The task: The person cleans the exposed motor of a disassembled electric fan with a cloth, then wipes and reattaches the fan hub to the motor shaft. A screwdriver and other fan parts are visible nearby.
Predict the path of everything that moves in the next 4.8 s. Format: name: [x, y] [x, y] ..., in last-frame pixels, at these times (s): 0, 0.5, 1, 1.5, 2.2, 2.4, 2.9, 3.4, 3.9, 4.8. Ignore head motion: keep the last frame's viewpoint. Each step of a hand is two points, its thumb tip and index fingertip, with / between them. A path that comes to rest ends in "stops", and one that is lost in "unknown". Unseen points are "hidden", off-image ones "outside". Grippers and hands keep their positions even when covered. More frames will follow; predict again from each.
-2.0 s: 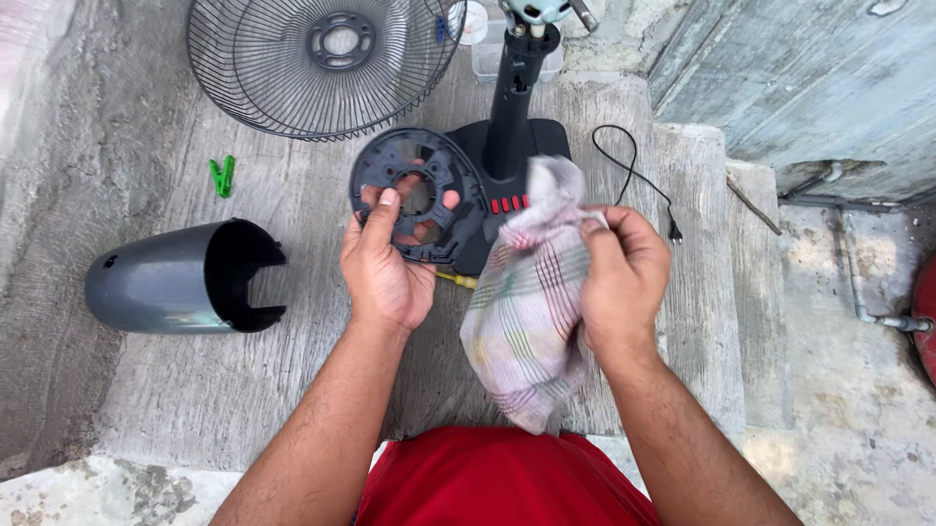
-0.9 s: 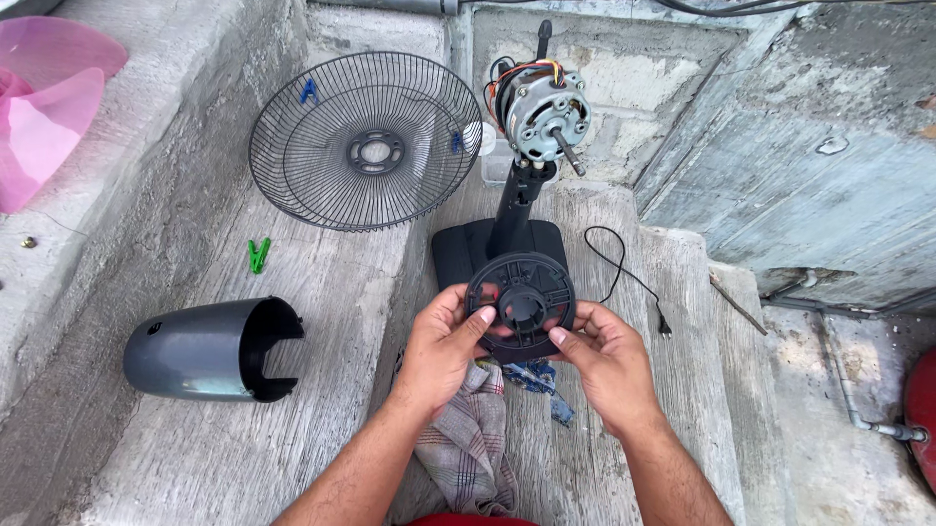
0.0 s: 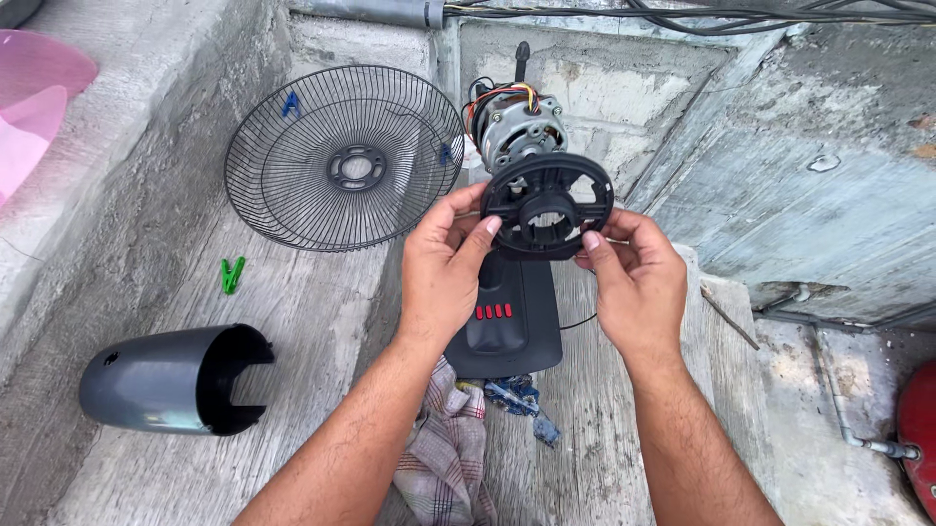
round black plastic motor plate: [547, 206] [540, 162] [537, 153] [534, 149] [537, 153] [538, 155] [530, 178] [525, 207] stops
small metal screw: outside outside outside outside outside outside outside outside outside [338, 341]
left hand: [494, 224]/[488, 188] [492, 184]/[483, 155] [489, 175]/[481, 144] [487, 175]/[482, 152] [491, 174]/[486, 152] [491, 175]/[486, 154] [492, 210]/[485, 180] [400, 271]/[376, 233] outside [259, 381]/[266, 372]
right hand: [590, 238]/[594, 219] [577, 186]/[578, 171] [570, 177]/[571, 165] [569, 177]/[570, 164] [571, 178]/[571, 167] [572, 181]/[573, 169] [576, 190]/[578, 176] [528, 267]/[519, 262] outside [297, 355]/[292, 344]

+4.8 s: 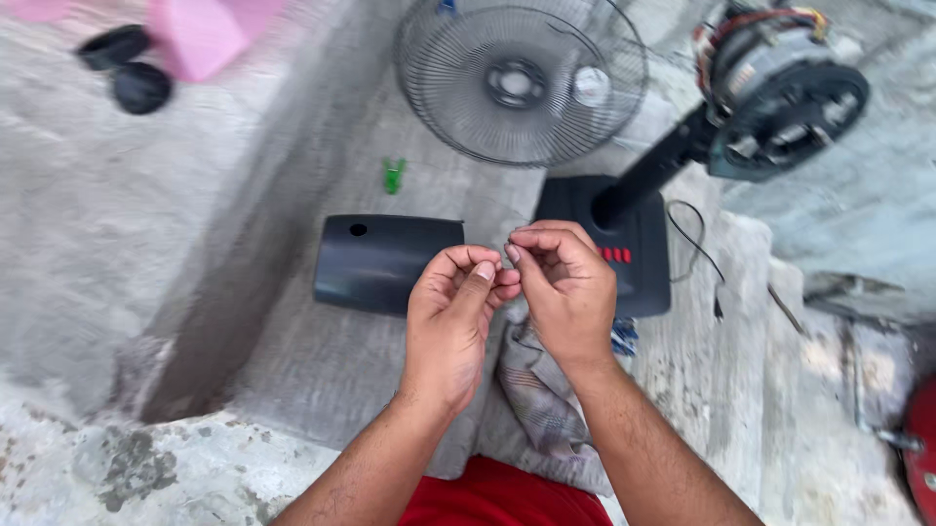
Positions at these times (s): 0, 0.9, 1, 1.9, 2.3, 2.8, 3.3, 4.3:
plaid cloth: [541, 392] [541, 392] [541, 392] [541, 392] [541, 392] [541, 392] [541, 392] [611, 415]
dark grey motor housing cover: [383, 263] [383, 263] [383, 263] [365, 250] [373, 224] [370, 231] [351, 252] [351, 252]
left hand: [483, 267]/[491, 259] [495, 312]/[510, 293] [496, 341]/[515, 322] [279, 282]/[301, 264] [259, 270]/[267, 262] [265, 292]/[268, 285] [454, 351]/[464, 338] [555, 355]/[543, 346]
right hand: [513, 251]/[515, 240] [502, 305]/[498, 300] [487, 311]/[483, 300] [442, 268]/[439, 268] [433, 262]/[437, 256] [435, 269]/[438, 265] [504, 294]/[502, 289] [585, 416]/[572, 388]

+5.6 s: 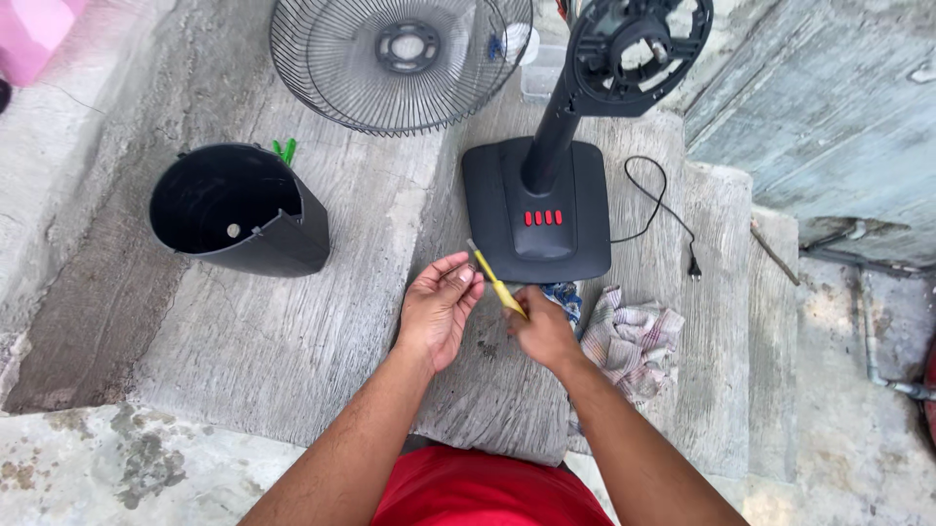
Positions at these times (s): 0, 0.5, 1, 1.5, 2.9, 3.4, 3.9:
yellow screwdriver: [499, 286] [565, 261] [584, 261] [604, 256] [633, 249] [625, 244] [676, 217]
small metal screw: hidden [502, 201] [523, 197] [538, 198] [566, 166] [581, 167] [652, 105]
left hand: [462, 268]/[466, 255] [490, 195]/[502, 194] [516, 187]/[529, 187] [544, 184]/[555, 188] [557, 148]/[572, 150] [574, 152]/[588, 152] [578, 106]/[558, 107]
right hand: [510, 309]/[515, 298] [579, 282]/[578, 273] [597, 282]/[600, 270] [618, 275]/[624, 260] [639, 271]/[649, 257] [639, 266]/[630, 264] [689, 243]/[670, 241]

